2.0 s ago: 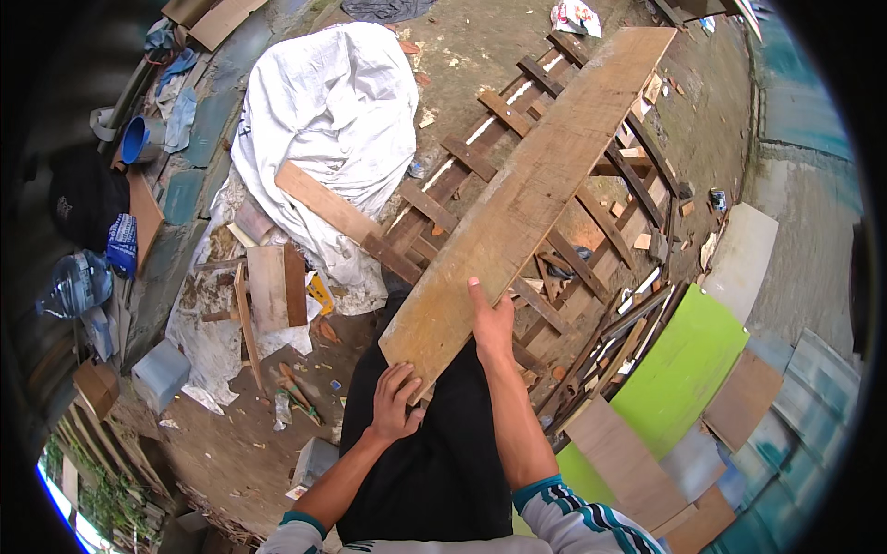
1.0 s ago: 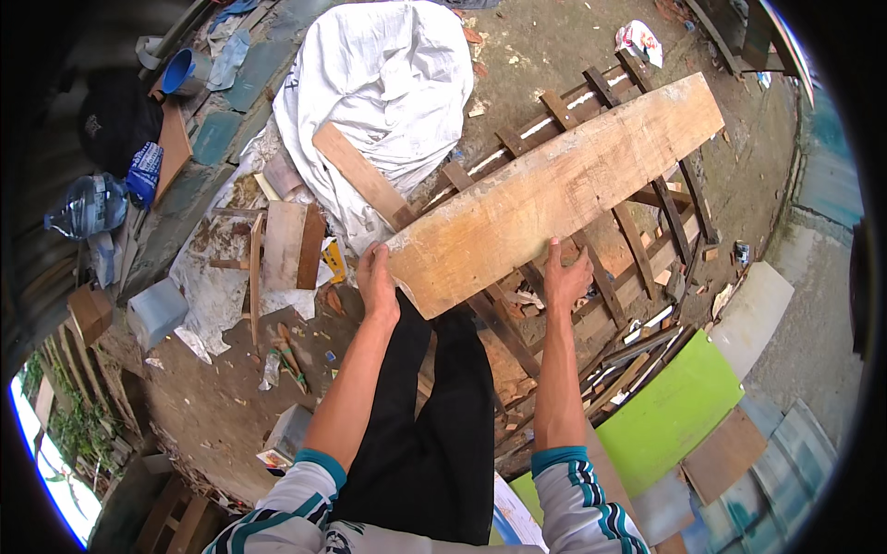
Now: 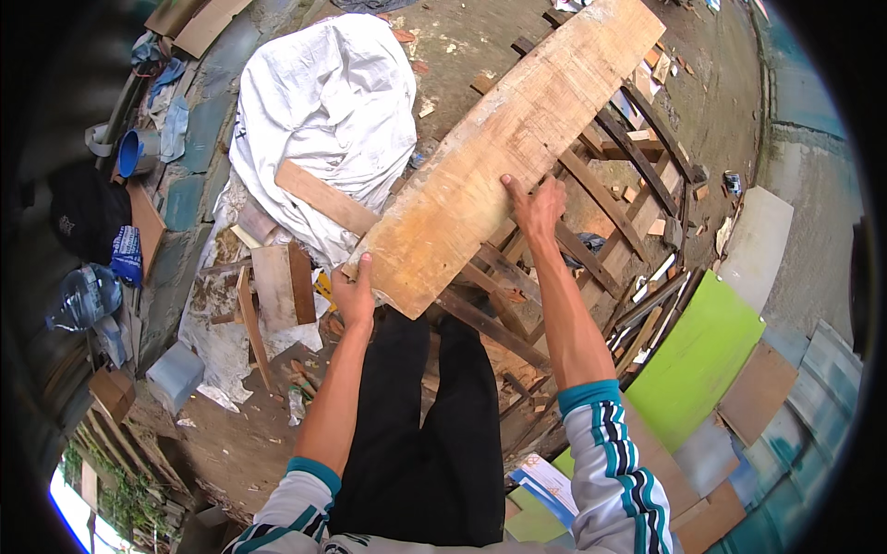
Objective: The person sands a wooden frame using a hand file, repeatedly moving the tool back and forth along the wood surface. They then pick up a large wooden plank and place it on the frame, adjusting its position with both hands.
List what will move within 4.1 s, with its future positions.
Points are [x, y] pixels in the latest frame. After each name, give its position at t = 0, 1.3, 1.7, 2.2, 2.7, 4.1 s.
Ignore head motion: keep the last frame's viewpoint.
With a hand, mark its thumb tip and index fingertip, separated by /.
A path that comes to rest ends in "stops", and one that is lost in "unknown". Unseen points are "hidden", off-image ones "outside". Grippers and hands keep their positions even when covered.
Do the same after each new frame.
large light wooden plank: [509, 145] [516, 111] [515, 104] [525, 112] [532, 103] [531, 94]
left hand: [365, 256]/[354, 260] [399, 191]/[380, 205] [400, 191]/[380, 207] [404, 199]/[387, 218] [400, 206]/[384, 220] [470, 98]/[446, 121]
right hand: [502, 180]/[539, 181] [495, 172]/[527, 166] [498, 171]/[520, 170] [499, 176]/[542, 162] [429, 184]/[483, 122] [420, 187]/[471, 122]

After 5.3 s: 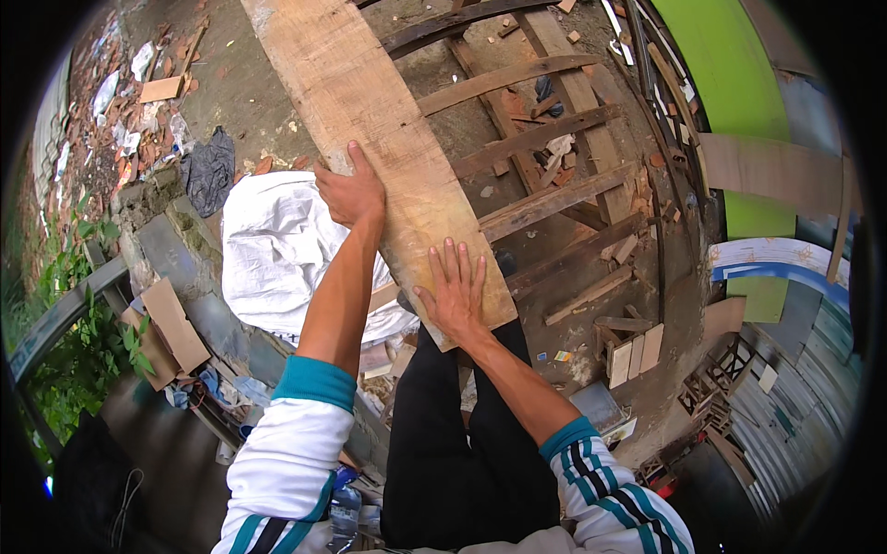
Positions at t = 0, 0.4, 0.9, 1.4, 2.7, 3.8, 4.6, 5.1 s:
large light wooden plank: [370, 118] [376, 124] [364, 116] [365, 113] [353, 82] [353, 84] [356, 88] [379, 118]
left hand: [356, 143]/[313, 163] [362, 141]/[312, 144] [403, 150]/[386, 122] [393, 150]/[386, 122] [398, 126]/[394, 98] [281, 20]/[255, 26] [361, 83]/[338, 59] [350, 123]/[318, 141]
right hand: [416, 286]/[431, 244] [416, 297]/[431, 256] [431, 279]/[442, 240] [450, 206]/[486, 169] [408, 165]/[406, 132] [411, 176]/[411, 138] unknown

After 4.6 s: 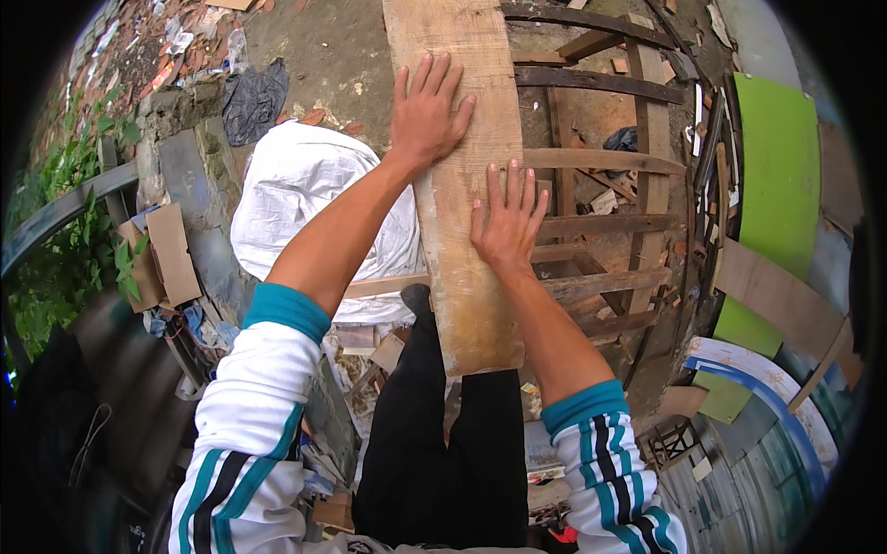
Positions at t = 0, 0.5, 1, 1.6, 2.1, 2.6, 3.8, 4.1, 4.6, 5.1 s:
large light wooden plank: [460, 100] [469, 139] [469, 154] [465, 144] [467, 157] [463, 183] [453, 154] [451, 147] [462, 164] [464, 173]
left hand: [467, 98]/[454, 61] [439, 132]/[392, 131] [446, 140]/[414, 143] [437, 140]/[415, 144] [438, 135]/[424, 140] [468, 260]/[424, 238] [469, 267]/[446, 231] [468, 261]/[441, 225] [456, 250]/[433, 214] [482, 246]/[449, 209]

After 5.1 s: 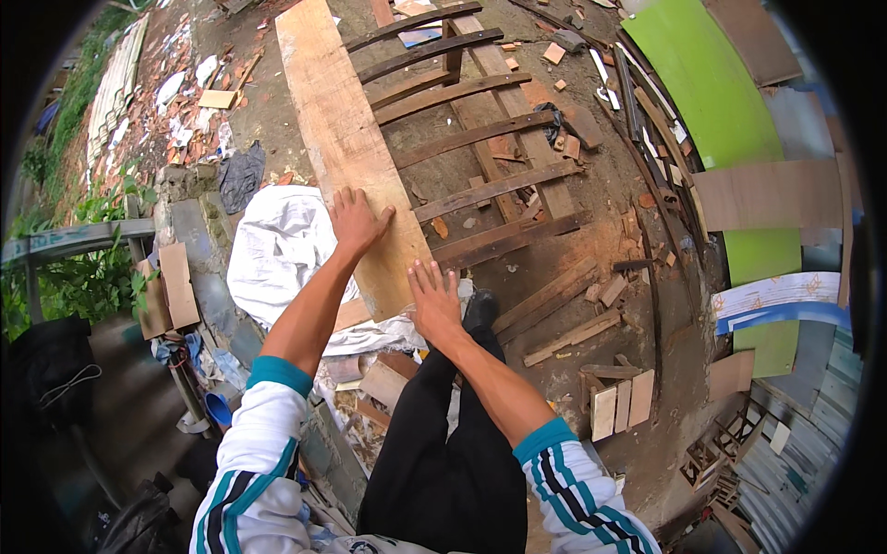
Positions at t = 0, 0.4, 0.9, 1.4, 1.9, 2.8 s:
large light wooden plank: [348, 147] [341, 135] [337, 143] [340, 152] [337, 151] [337, 125]
left hand: [388, 207]/[356, 186] [409, 173]/[371, 161] [398, 170]/[354, 176] [389, 170]/[351, 173] [402, 168]/[361, 177] [416, 167]/[375, 176]
right hand: [410, 316]/[412, 270] [417, 323]/[414, 274] [462, 319]/[446, 281] [571, 223]/[555, 200] [480, 121]/[462, 110] [359, 101]/[325, 73]

